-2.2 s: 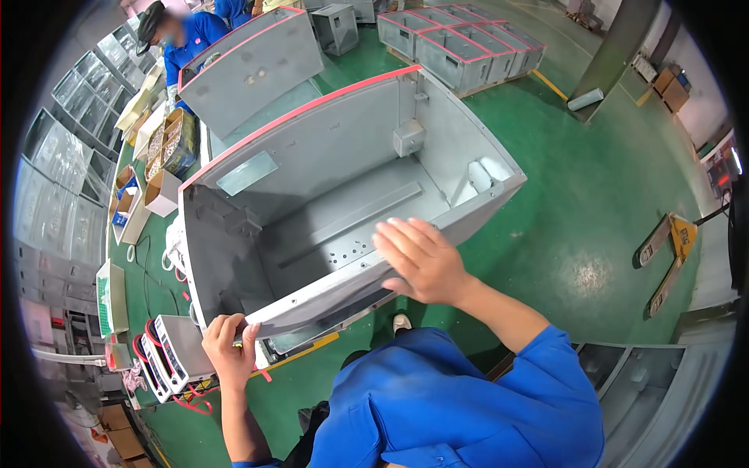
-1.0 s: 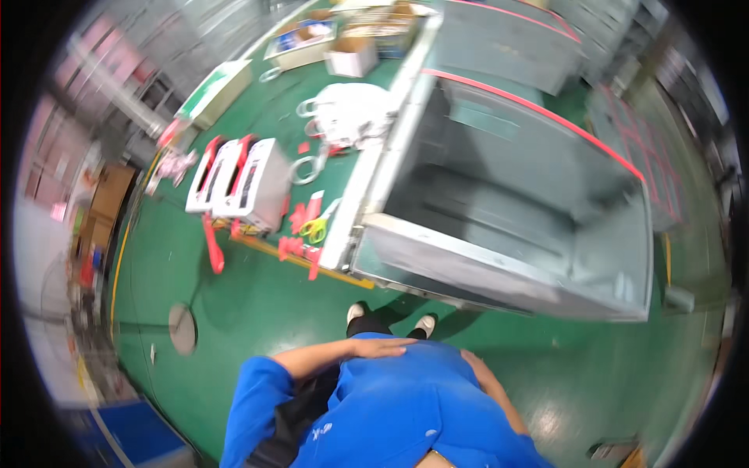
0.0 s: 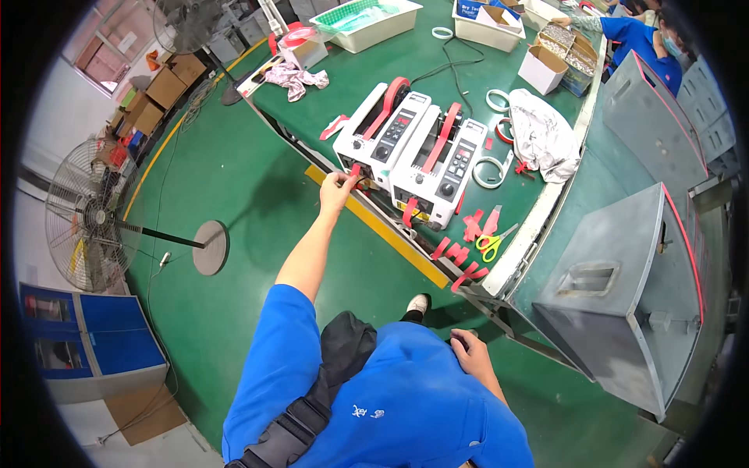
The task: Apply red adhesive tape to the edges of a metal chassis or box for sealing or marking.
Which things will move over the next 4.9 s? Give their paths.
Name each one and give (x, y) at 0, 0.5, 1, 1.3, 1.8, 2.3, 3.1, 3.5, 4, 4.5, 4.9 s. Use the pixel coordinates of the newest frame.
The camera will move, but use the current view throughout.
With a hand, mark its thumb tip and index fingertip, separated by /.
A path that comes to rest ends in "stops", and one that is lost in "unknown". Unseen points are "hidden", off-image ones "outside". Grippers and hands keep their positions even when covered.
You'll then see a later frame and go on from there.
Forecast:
long red tape strip: (352, 177) (335, 258) (336, 367) (419, 448) (549, 440) (617, 392) (678, 386) (675, 387) (663, 389) (655, 386) (656, 385)
left hand: (354, 179)/(348, 178) (299, 316)/(293, 320) (329, 326)/(328, 326) (480, 405)/(481, 399) (474, 420)/(478, 413) (514, 318)/(513, 314) (612, 265)/(613, 262) (628, 268)/(626, 269) (615, 262)/(613, 265) (599, 257)/(597, 257) (600, 258)/(599, 259)
right hand: (453, 341)/(455, 332) (444, 340)/(445, 329) (463, 372)/(465, 356) (491, 408)/(497, 400) (627, 431)/(628, 429) (661, 434)/(664, 429) (678, 411)/(678, 411) (674, 405)/(672, 405) (667, 408)/(665, 408) stops

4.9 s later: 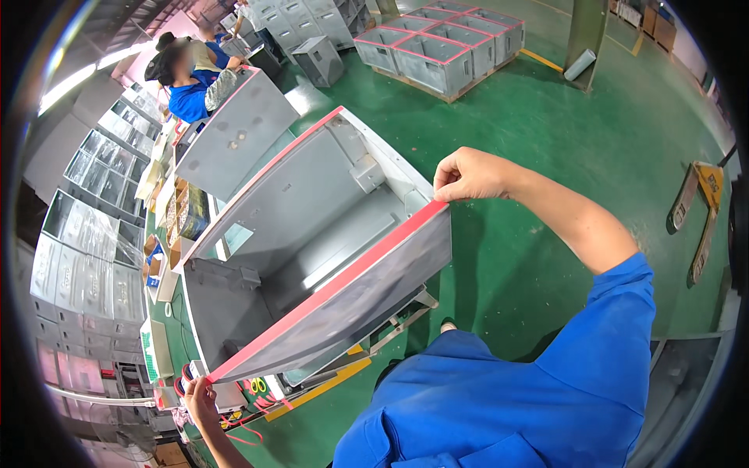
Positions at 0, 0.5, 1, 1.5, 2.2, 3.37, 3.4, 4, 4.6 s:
long red tape strip: (331, 287) (332, 288) (335, 290) (333, 290) (319, 307) (297, 324) (298, 323) (300, 321) (275, 334)
left hand: (200, 378)/(200, 380) (201, 379)/(200, 380) (201, 379)/(199, 381) (202, 380)/(199, 382) (207, 380)/(207, 384) (215, 376)/(213, 380) stops

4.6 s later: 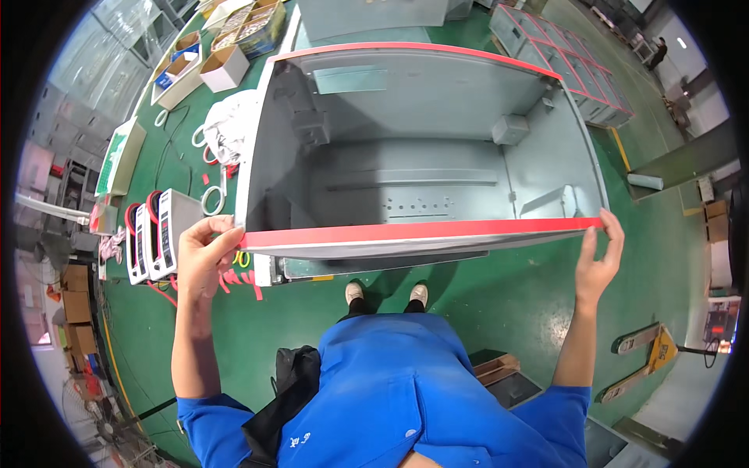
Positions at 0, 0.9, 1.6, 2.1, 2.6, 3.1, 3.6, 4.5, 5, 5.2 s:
long red tape strip: (424, 230) (431, 230) (453, 229) (423, 232) (423, 231) (420, 231) (393, 233) stops
left hand: (237, 231)/(230, 234) (236, 230)/(229, 233) (234, 234)/(226, 238) (240, 231)/(231, 238) (241, 233)/(232, 237) (240, 232)/(232, 236) (247, 232)/(238, 236) (252, 230)/(241, 236) stops
right hand: (594, 229)/(604, 214) (522, 244)/(538, 214) (512, 249)/(525, 220) (517, 245)/(529, 216) (517, 246)/(530, 215) (469, 254)/(474, 221) (446, 252)/(440, 220) stops

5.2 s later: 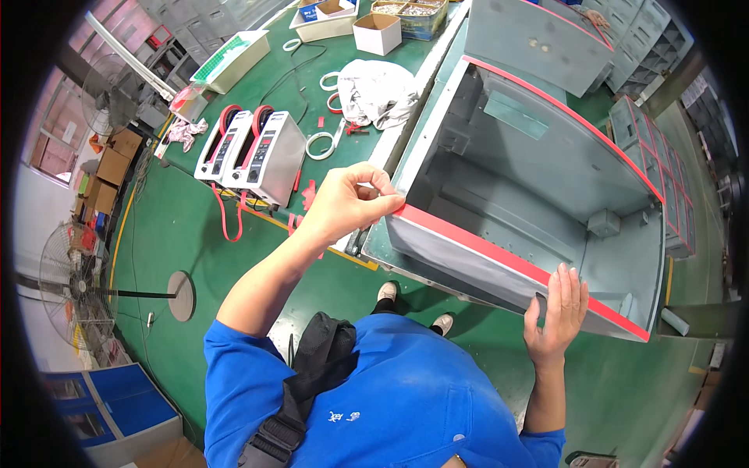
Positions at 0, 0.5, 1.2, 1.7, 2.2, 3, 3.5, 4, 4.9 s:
gray metal chassis box: (529, 201) (529, 201) (529, 201) (532, 214) (539, 217) (551, 220) (540, 238) (536, 224) (522, 247)
long red tape strip: (524, 267) (519, 266) (598, 326) stops
left hand: (400, 201)/(387, 200) (381, 188)/(376, 164) (378, 199)/(392, 178) (404, 200)/(420, 187) (436, 270)/(446, 257) (448, 238)/(497, 187) (441, 264)/(439, 227) (442, 411)/(493, 412) (441, 395)/(471, 403)
right hand: (541, 300)/(555, 275) (525, 296)/(543, 269) (377, 240)/(394, 205) (615, 333)/(639, 329) (657, 319)/(664, 308) (506, 356)/(528, 331) (474, 388)/(507, 372) (625, 268)/(641, 258) (547, 356)/(582, 330)

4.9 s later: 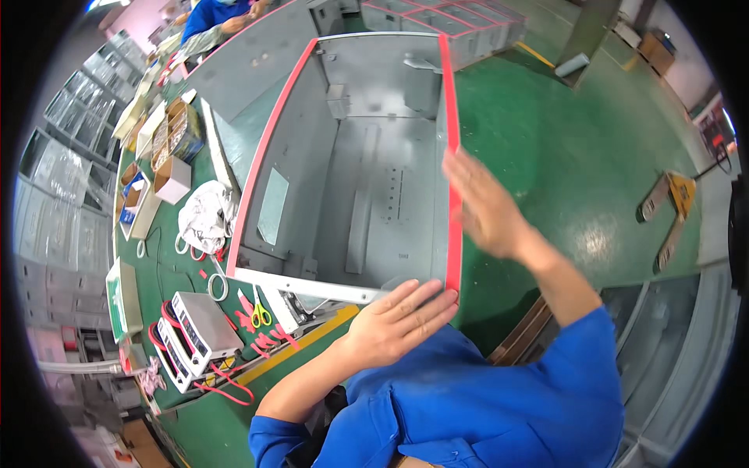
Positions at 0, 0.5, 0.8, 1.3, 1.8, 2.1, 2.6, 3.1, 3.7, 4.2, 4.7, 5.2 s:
short red tape strip: (220, 373) (220, 373) (220, 373) (242, 371) (271, 389) (270, 405) (264, 417) (279, 424) (315, 330) (320, 278) (329, 283) (334, 291)
left hand: (422, 327)/(450, 306) (227, 374)/(220, 362) (218, 384)/(212, 381) (256, 370)/(256, 371) (282, 403)/(279, 401) (272, 409)/(270, 408) (254, 391)/(254, 389) (297, 404)/(292, 396) (247, 328)/(248, 321) (226, 258)/(228, 253) (229, 253)/(228, 252) (229, 255)/(226, 258)
right hand: (452, 211)/(448, 165) (358, 385)/(363, 363) (357, 402)/(356, 387) (322, 410)/(316, 395) outside outside outside (296, 409)/(295, 406) (464, 301)/(462, 297) (468, 275)/(472, 274) (469, 283)/(475, 284) (463, 289)/(467, 290)

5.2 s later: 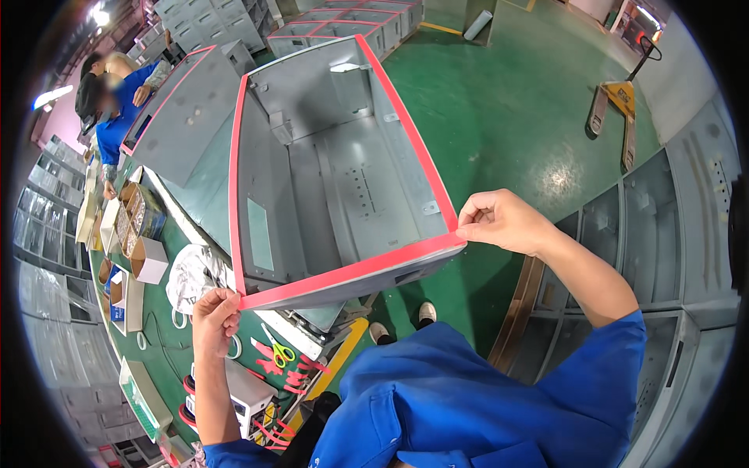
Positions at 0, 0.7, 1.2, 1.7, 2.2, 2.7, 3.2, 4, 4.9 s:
right hand: (461, 231)/(464, 231) (461, 237)/(465, 232) (460, 235)/(465, 234) (463, 234)/(464, 225) (466, 228)/(463, 222) (474, 225)/(471, 217) (479, 215)/(478, 212) (481, 216)/(479, 212) (474, 220)/(468, 221)

